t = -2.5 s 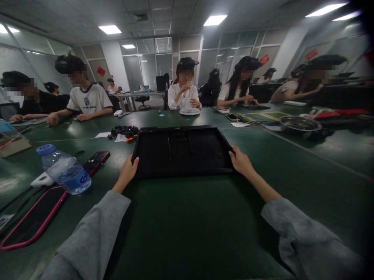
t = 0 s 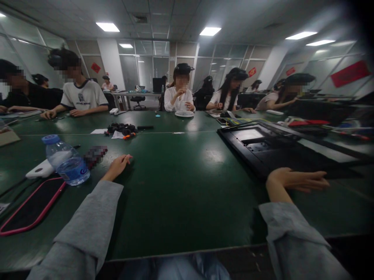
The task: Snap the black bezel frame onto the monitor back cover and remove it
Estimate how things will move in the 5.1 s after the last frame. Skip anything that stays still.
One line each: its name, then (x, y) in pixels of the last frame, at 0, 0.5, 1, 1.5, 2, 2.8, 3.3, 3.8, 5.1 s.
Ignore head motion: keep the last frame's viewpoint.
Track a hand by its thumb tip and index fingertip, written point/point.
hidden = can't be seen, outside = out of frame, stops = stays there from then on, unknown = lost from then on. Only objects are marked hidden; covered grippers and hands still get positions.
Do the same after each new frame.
black bezel frame: (279, 142) (236, 131) (185, 138) (177, 152) (177, 156) (182, 134) (180, 136) (178, 156) (181, 151)
left hand: (129, 156)/(131, 161) (129, 155)/(131, 156) (135, 151)/(128, 143) (133, 159)/(131, 156) (133, 160)/(132, 156) (133, 151)/(127, 144) (130, 150)/(126, 141) (134, 160)/(134, 158) (150, 169)/(146, 168)
right hand: (286, 170)/(323, 176) (248, 149)/(263, 137) (232, 150)/(243, 140) (219, 158)/(220, 157) (220, 157)/(220, 156) (229, 149)/(233, 142) (228, 149)/(232, 142) (222, 158)/(221, 156) unknown

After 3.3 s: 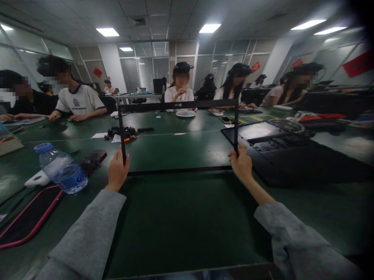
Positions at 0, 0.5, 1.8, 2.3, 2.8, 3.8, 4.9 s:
black bezel frame: (179, 138) (179, 159) (180, 155) (180, 139) (176, 133) (177, 152) (178, 153)
black monitor back cover: (279, 151) (279, 151) hidden hidden (179, 155) stops
left hand: (128, 155)/(123, 146) (134, 165)/(133, 163) (148, 175)/(145, 173) (144, 167)/(142, 165) (140, 164)/(137, 161) (148, 183)/(143, 178) (130, 164)/(127, 161)
right hand: (232, 151)/(237, 143) (226, 160)/(225, 157) unknown

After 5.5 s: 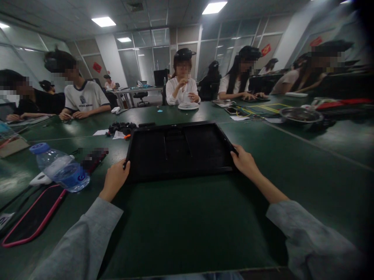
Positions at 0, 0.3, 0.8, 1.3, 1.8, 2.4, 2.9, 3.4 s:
left hand: (129, 162)/(127, 161) (129, 162)/(127, 160) (128, 162)/(126, 159) (136, 162)/(126, 146) (148, 170)/(149, 159) (147, 169)/(150, 161) (129, 159)/(127, 157) (128, 159)/(127, 158)
right hand: (232, 152)/(231, 145) (232, 152)/(231, 145) (231, 152)/(230, 145) (232, 146)/(245, 132) (211, 159)/(206, 151) (211, 160)/(205, 152) (228, 150)/(231, 143) (229, 151)/(226, 142)

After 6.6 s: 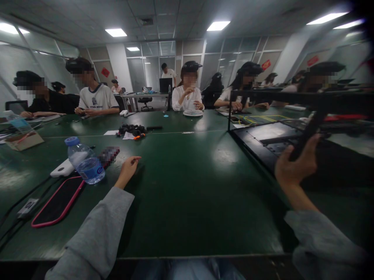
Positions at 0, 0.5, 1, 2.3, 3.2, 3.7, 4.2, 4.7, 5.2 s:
black bezel frame: (278, 131) (217, 128) (190, 137) (187, 154) (188, 155) (190, 146) (186, 135) (186, 138) (193, 145)
black monitor back cover: (292, 154) (292, 154) (292, 154) (292, 154) hidden hidden (217, 153) (197, 146) (197, 146)
left hand: (137, 160)/(141, 158) (137, 154)/(133, 149) (140, 153)/(138, 150) (144, 161)/(143, 157) (160, 174)/(158, 170) (156, 167)/(155, 165) (151, 161)/(148, 159) (155, 164)/(152, 161) (163, 167)/(161, 164)
right hand: (287, 150)/(317, 137) (261, 142)/(286, 128) (235, 149)/(242, 141) (234, 158)/(234, 155) unknown

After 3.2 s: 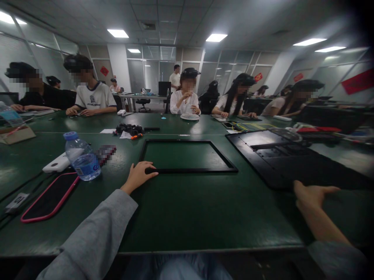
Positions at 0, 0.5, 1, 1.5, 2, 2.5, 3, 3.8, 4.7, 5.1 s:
black bezel frame: (185, 156) (187, 147) (183, 136) (184, 139) (190, 147) (188, 149) (190, 145) (188, 150) (184, 150) (182, 150)
black monitor back cover: hidden hidden (213, 152) (194, 145) stops
left hand: (157, 172)/(155, 169) (154, 166)/(152, 164) (149, 159)/(146, 158) (152, 162)/(150, 160) (160, 166)/(158, 163) (147, 157)/(144, 152) (145, 156)/(143, 153) (145, 158)/(144, 155) (140, 156)/(135, 153) (139, 156)/(134, 153)

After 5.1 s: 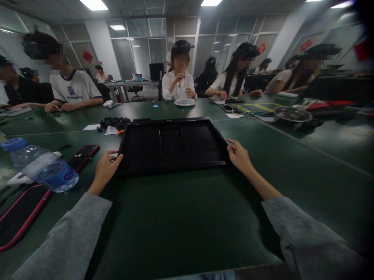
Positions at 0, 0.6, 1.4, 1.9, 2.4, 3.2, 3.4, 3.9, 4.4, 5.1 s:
left hand: (122, 156)/(117, 153) (124, 154)/(122, 144) (131, 159)/(132, 152) (131, 159)/(132, 152) (131, 159)/(127, 146) (131, 159)/(130, 148) (131, 159)/(130, 148) (130, 159)/(134, 153) (130, 159)/(133, 151) (125, 160)/(133, 159)
right hand: (228, 147)/(226, 140) (226, 143)/(230, 131) (218, 149)/(216, 139) (218, 149)/(212, 145) (218, 149)/(217, 138) (218, 149)/(218, 137) (218, 149)/(218, 137) (218, 150)/(214, 141) (218, 149)/(219, 135) (228, 147)/(219, 141)

